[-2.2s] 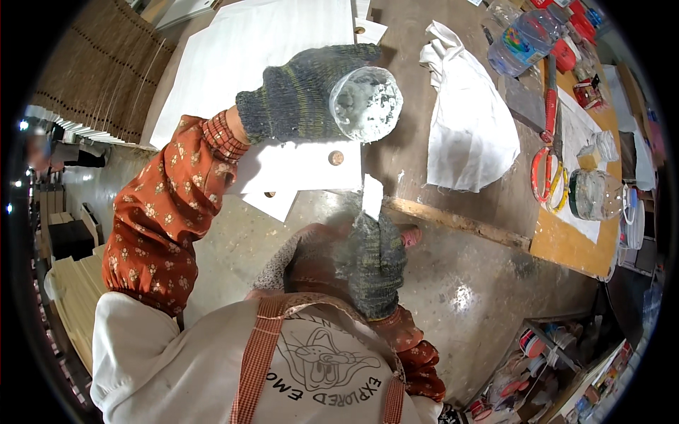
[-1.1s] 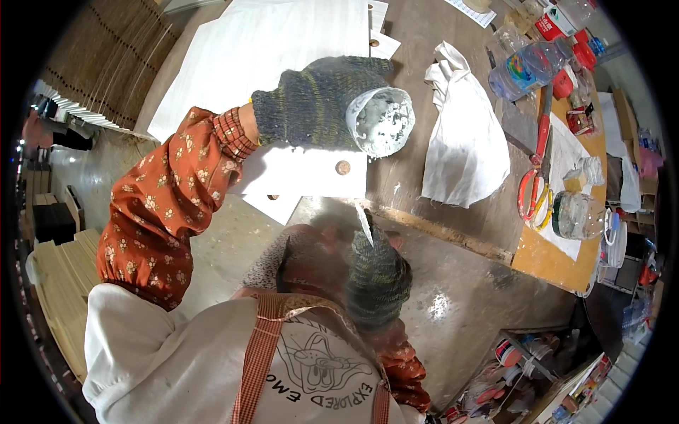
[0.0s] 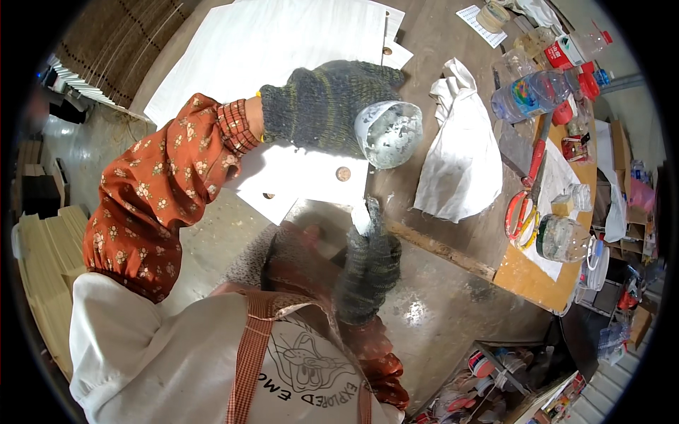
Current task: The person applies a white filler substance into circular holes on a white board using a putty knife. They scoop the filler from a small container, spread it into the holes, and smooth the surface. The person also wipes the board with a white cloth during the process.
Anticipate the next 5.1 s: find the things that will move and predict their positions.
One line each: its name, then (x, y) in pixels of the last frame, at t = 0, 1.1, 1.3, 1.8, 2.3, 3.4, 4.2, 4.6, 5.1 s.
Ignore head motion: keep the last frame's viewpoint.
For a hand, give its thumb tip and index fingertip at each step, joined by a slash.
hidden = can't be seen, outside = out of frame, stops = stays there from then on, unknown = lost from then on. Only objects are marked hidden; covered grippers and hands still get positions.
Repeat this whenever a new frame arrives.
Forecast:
right hand: (356, 238)/(362, 224) (365, 231)/(344, 238) (364, 235)/(345, 246) (371, 242)/(342, 235) (346, 258)/(357, 232) (383, 249)/(376, 261) (356, 254)/(358, 236) (352, 276)/(339, 242) (349, 238)/(334, 222)

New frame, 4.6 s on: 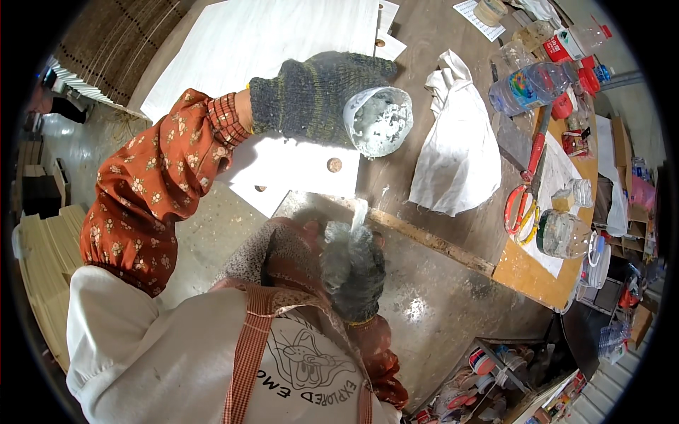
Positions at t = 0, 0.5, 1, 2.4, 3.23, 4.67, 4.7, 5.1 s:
right hand: (347, 270)/(335, 236) (347, 233)/(331, 216) (353, 239)/(327, 226) (346, 250)/(352, 238) (369, 246)/(373, 228) (349, 257)/(362, 240) (350, 255)/(363, 240) (338, 241)/(355, 232)

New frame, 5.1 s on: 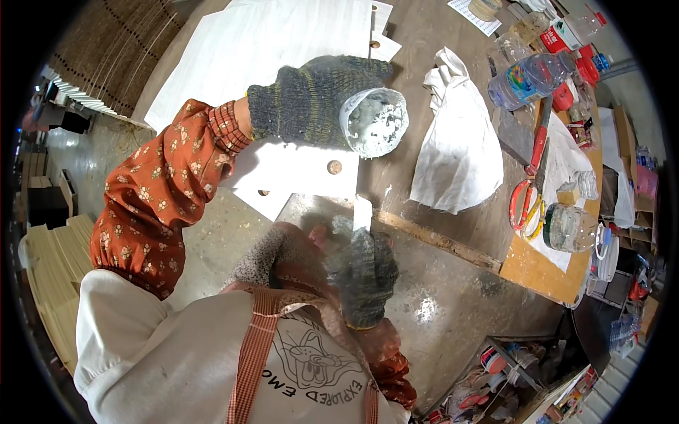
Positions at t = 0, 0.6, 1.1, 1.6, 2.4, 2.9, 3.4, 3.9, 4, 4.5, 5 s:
cut plastic bottle-top filler cup with blue cap: (373, 122) (373, 122) (376, 123) (376, 124) (358, 126) (361, 125) (358, 123) (368, 126) stops
left hand: (351, 149)/(387, 87) (348, 144)/(388, 89) (351, 143)/(390, 92) (350, 142)/(391, 86) (336, 161)/(386, 100) (338, 161)/(389, 97) (339, 163)/(391, 96) (343, 154)/(385, 94) (347, 144)/(387, 93) (347, 150)/(388, 93) (355, 127)/(391, 92)
right hand: (342, 243)/(359, 233) (341, 254)/(361, 239) (355, 235)/(362, 223) (364, 240)/(381, 227) (355, 254)/(365, 237) (355, 246)/(358, 233) (350, 248)/(359, 234) (374, 249)/(382, 227) (375, 252)/(382, 227) (383, 238)/(373, 231) (379, 245)/(372, 239)

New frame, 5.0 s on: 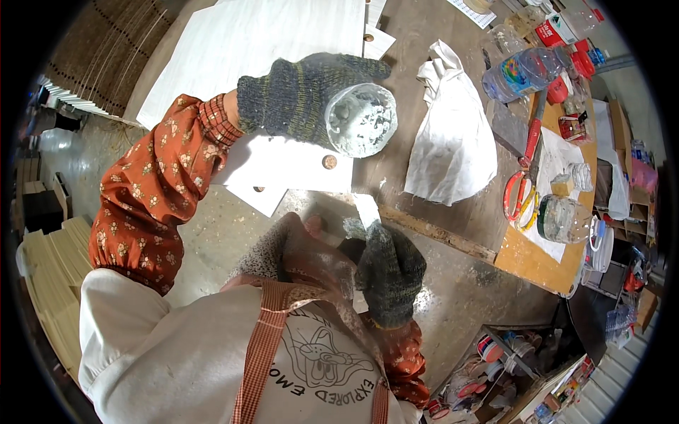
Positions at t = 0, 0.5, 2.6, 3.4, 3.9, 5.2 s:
cut plastic bottle-top filler cup with blue cap: (361, 120) (359, 118) (450, 226) (479, 276) stops
small flat putty knife: (367, 210) (362, 213) (495, 295) hidden hidden hidden
left hand: (349, 120)/(384, 85) (344, 125)/(381, 85) (435, 234)/(480, 203) (478, 278)/(502, 266) (467, 293)/(499, 268) (479, 283)/(497, 268)
right hand: (374, 237)/(368, 231) (357, 244)/(367, 231) (478, 324)/(485, 306) (501, 302)/(509, 301) (498, 313)/(514, 306) (506, 307)/(518, 302)

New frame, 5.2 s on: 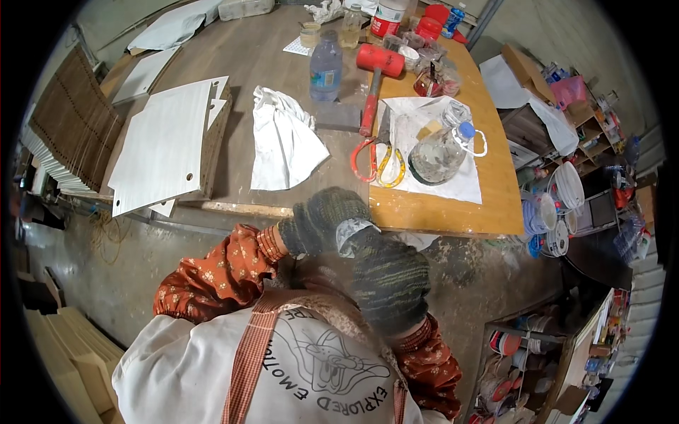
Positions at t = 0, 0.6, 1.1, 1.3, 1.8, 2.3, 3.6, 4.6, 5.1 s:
cut plastic bottle-top filler cup with blue cap: (354, 235) (350, 222) (349, 224) (348, 228) (355, 230) (324, 215) (313, 225) (333, 181) (314, 134)
small flat putty knife: hidden (364, 225) (356, 233) (351, 234) (339, 230) (323, 224) (312, 231) (382, 199) (358, 214)
left hand: (355, 243)/(365, 223) (349, 229)/(356, 203) (351, 231)/(358, 209) (351, 231)/(355, 212) (357, 241)/(365, 216) (334, 224)/(337, 197) (318, 241)/(318, 227) (339, 203)/(333, 167) (306, 195)/(300, 165)
right hand: (377, 247)/(392, 239) (368, 263)/(373, 233) (384, 253)/(399, 243) (365, 260)/(369, 248) (367, 262)/(375, 248) (345, 254)/(345, 234) (314, 262)/(320, 245) (396, 225)/(386, 216) (362, 233)/(352, 230)

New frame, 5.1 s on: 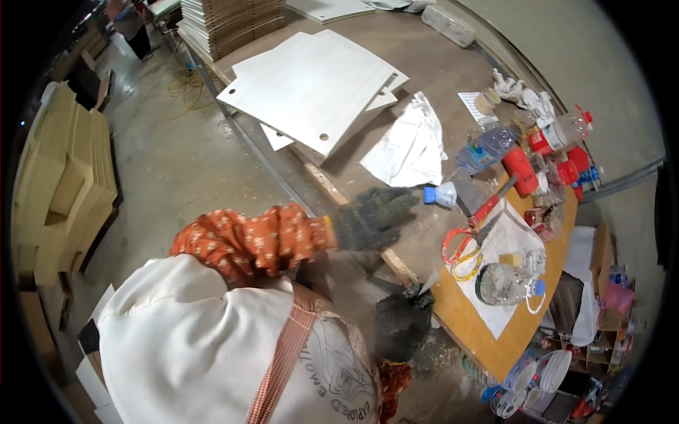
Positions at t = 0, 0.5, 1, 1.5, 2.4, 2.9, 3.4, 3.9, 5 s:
small flat putty knife: (429, 283) (362, 214) (336, 193) (337, 190) (332, 187) (331, 190) (333, 189) (334, 195) (331, 189)
left hand: (397, 230)/(414, 205) (300, 159)/(321, 138) (317, 164)/(358, 162) (315, 166)/(357, 162) stops
right hand: (420, 299)/(414, 290) (343, 237)/(358, 230) (306, 210)/(329, 207) (322, 205)/(326, 200) (319, 203)/(330, 197) (313, 210)/(324, 202) (315, 204)/(315, 206) (324, 211)/(324, 208) (330, 209)/(329, 206)

